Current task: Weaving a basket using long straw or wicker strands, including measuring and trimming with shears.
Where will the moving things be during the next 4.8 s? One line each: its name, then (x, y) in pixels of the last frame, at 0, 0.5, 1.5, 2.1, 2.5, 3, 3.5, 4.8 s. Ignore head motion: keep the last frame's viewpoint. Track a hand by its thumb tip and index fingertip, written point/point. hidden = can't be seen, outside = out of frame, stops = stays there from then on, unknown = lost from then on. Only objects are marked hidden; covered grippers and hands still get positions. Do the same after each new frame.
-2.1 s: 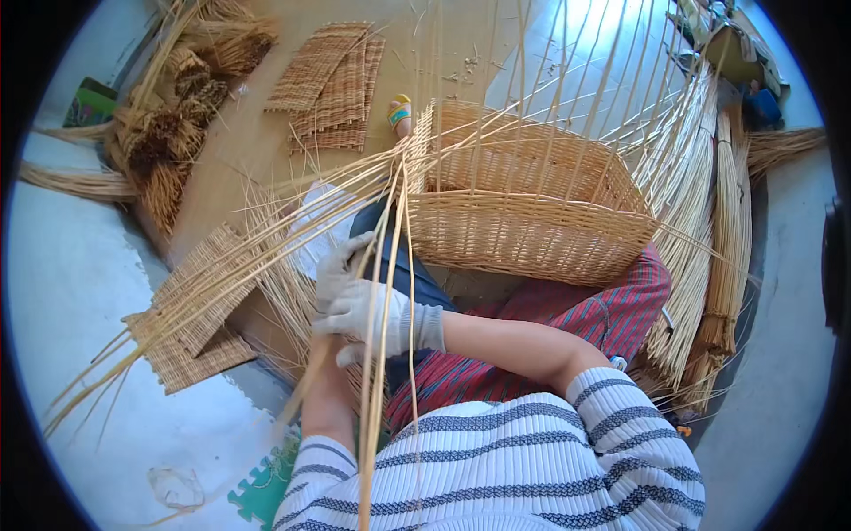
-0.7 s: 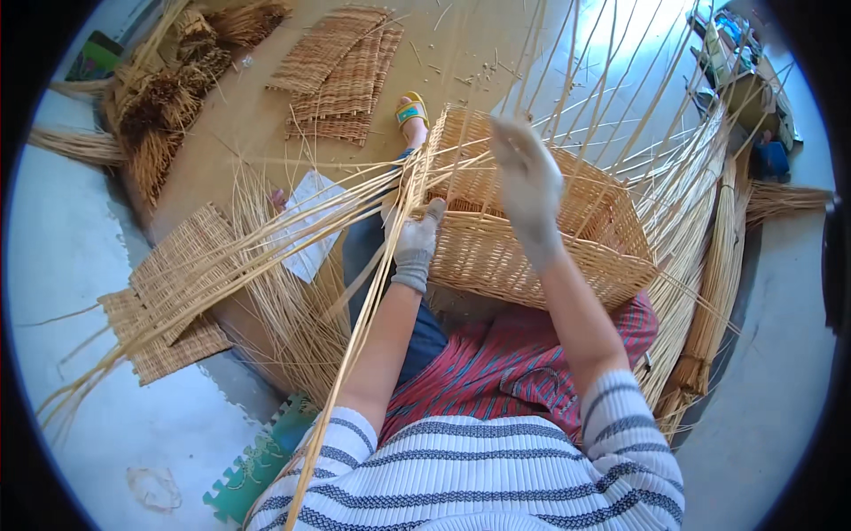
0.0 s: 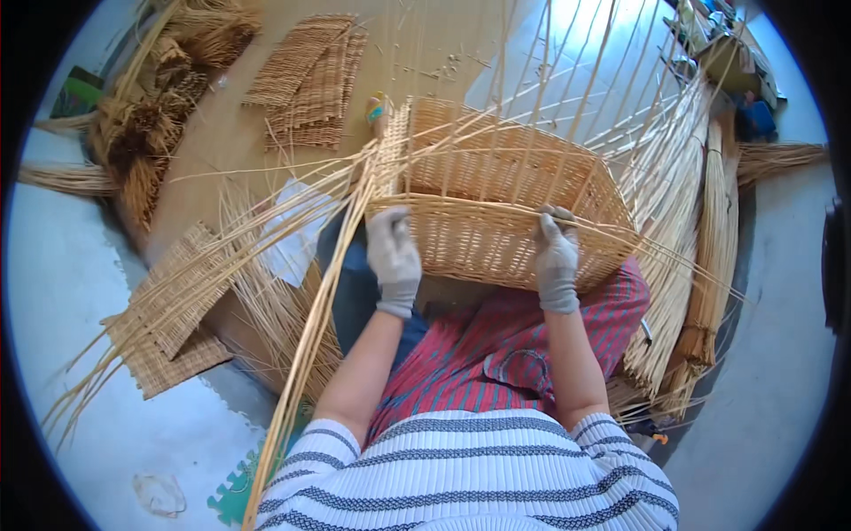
left hand: (409, 208)/(400, 193) (462, 189)/(451, 206) (528, 200)/(505, 202) (566, 209)/(560, 211) (565, 200)/(558, 197) (608, 222)/(597, 221) (374, 239)/(366, 219) (357, 219)/(360, 193)
right hand: (548, 221)/(556, 215) (553, 178)/(551, 157) (604, 212)/(617, 196) (621, 201)/(639, 186) (650, 244)/(655, 236) (685, 194)/(699, 186) (464, 244)/(456, 230) (390, 146)/(428, 127)

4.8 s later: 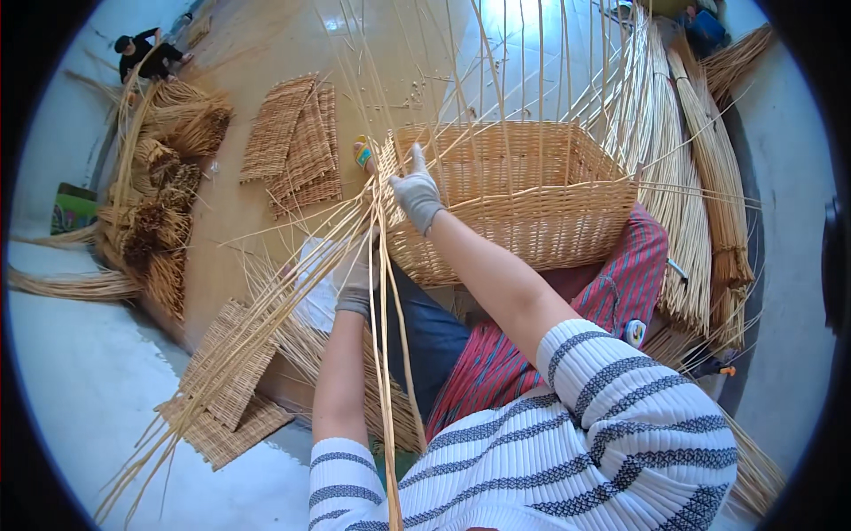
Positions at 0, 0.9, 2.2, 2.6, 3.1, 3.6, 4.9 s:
rectangular wicker basket in progress: (508, 196) (501, 201) (510, 195) (507, 195) (518, 196) (528, 198) (531, 194)
left hand: (378, 253)/(374, 229) (380, 255)/(371, 233) (449, 181)/(439, 191) (489, 190)/(481, 212) (543, 185)/(536, 198) (536, 178)/(530, 195) (591, 188)/(578, 175)
right hand: (387, 179)/(415, 152) (496, 183)/(491, 171) (557, 187)/(558, 181) (536, 130)/(537, 108) (578, 138)/(582, 114) (551, 124)/(550, 79) (632, 204)/(637, 186)

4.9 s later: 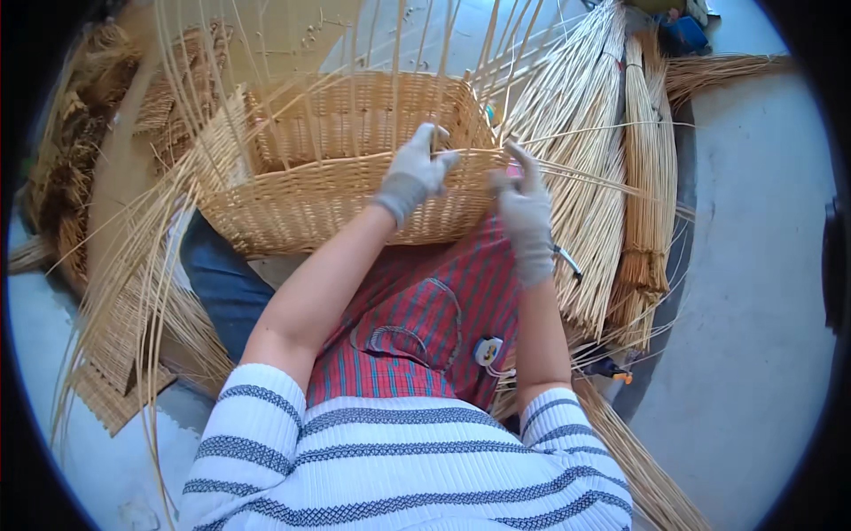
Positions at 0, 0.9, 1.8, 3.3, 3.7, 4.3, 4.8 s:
rectangular wicker basket in progress: (352, 162) (271, 172) (302, 153) (326, 154) (341, 156) (358, 157) (367, 162)
left hand: (452, 158)/(441, 140) (204, 249)/(187, 222) (242, 191)/(215, 177) (283, 169)/(275, 168) (350, 142)/(348, 159) (415, 140)/(407, 149) (431, 124)/(416, 136)
right hand: (513, 182)/(526, 163) (209, 381)/(209, 358) (338, 157)/(335, 148) (373, 141)/(392, 110) (394, 66)/(412, 30) (459, 85)/(480, 46) (520, 146)/(523, 136)

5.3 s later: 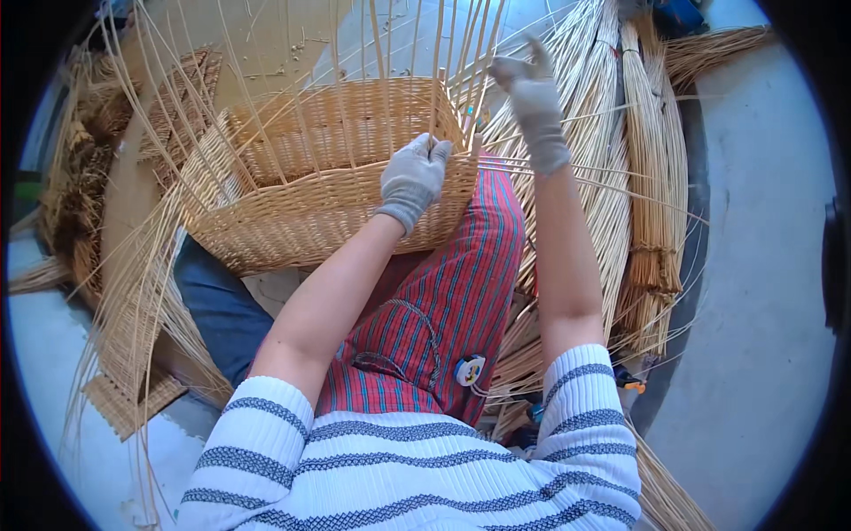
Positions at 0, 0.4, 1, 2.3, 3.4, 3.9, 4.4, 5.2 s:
rectangular wicker basket in progress: (339, 173) (338, 174) (336, 174) (332, 175) (326, 172) stops
left hand: (444, 154)/(435, 153) (470, 193)/(472, 146) (451, 103)/(451, 83) (220, 241)/(206, 223) (244, 202)/(242, 177) (257, 186)/(259, 183) (288, 170)/(286, 168) (359, 186)/(373, 152)
right hand: (516, 71)/(527, 52) (566, 132)/(566, 119) (455, 149)/(483, 136) (193, 149)/(221, 130) (312, 171)/(310, 169) (321, 171)/(316, 168) (349, 146)/(358, 131) (466, 142)/(478, 121)

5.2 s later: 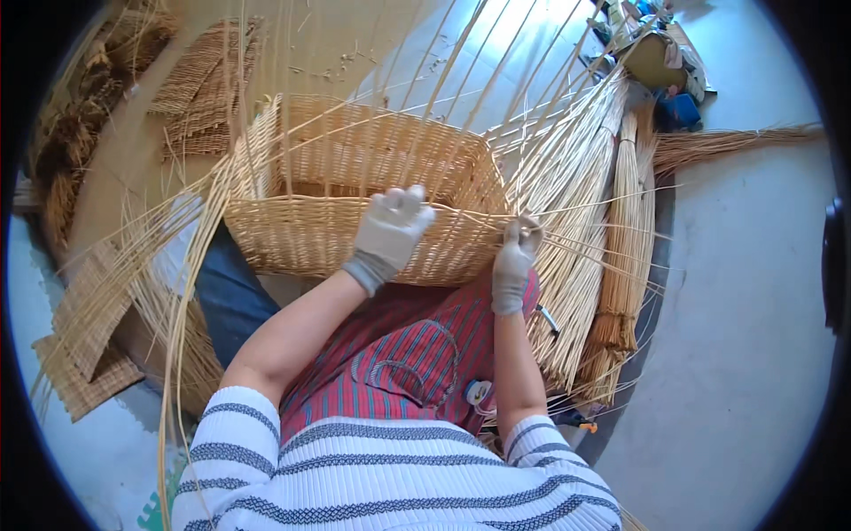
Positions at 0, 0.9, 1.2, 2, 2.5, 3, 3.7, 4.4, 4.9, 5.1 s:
rectangular wicker basket in progress: (370, 194) (355, 196) (355, 196) (352, 192) (377, 186) (373, 192) (377, 192) (372, 194) stops
left hand: (417, 221)/(444, 197) (193, 235)/(194, 234) (203, 231)/(197, 224) (156, 212)/(162, 180) (268, 202)/(239, 183) (264, 194)/(237, 180) (315, 183)/(313, 199) (378, 185)/(365, 195) (435, 192)/(425, 195) (437, 196)/(425, 200)
right hand: (514, 208)/(527, 194) (386, 244)/(388, 218) (233, 341)/(210, 328) (336, 180)/(323, 223) (364, 191)/(361, 183) (255, 77)/(252, 34) (339, 122)/(340, 88) (432, 132)/(454, 92) (490, 194)/(505, 176) (526, 175)/(547, 159)

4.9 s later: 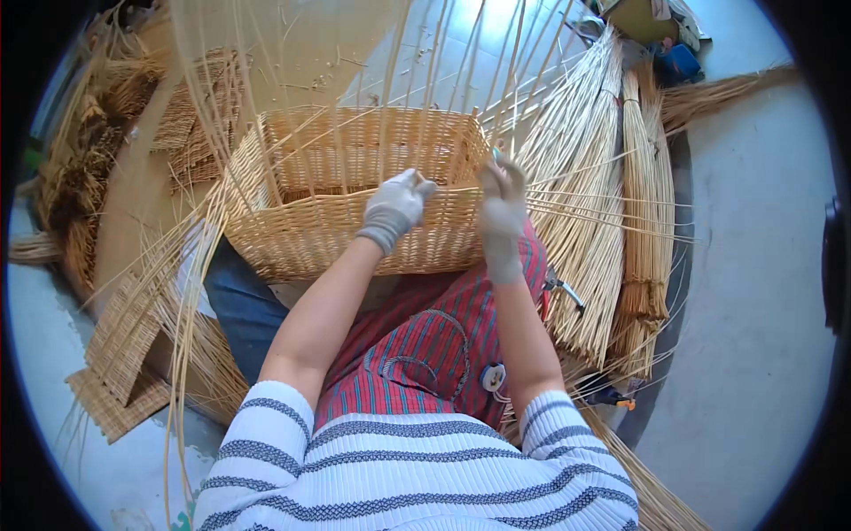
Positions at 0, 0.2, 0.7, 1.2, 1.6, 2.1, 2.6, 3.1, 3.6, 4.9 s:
rectangular wicker basket in progress: (362, 191) (366, 191) (369, 190) (365, 196) (351, 200) (352, 188) (343, 194) (346, 190) (359, 190) (360, 195)
left hand: (424, 179)/(416, 184) (428, 183)/(418, 189) (462, 211)/(490, 180) (240, 236)/(232, 234) (245, 270)/(226, 248) (262, 245)/(247, 216) (288, 204)/(292, 191) (269, 193)/(266, 189) (340, 189)/(333, 198) (415, 257)/(428, 227)
right hand: (480, 171)/(492, 151) (513, 146)/(533, 125) (599, 155)/(600, 146) (452, 230)/(446, 217) (223, 367)/(188, 364) (355, 175)/(358, 169) (363, 167)/(365, 150) (422, 193)/(419, 190) (456, 182)/(460, 171) (490, 203)/(506, 169)

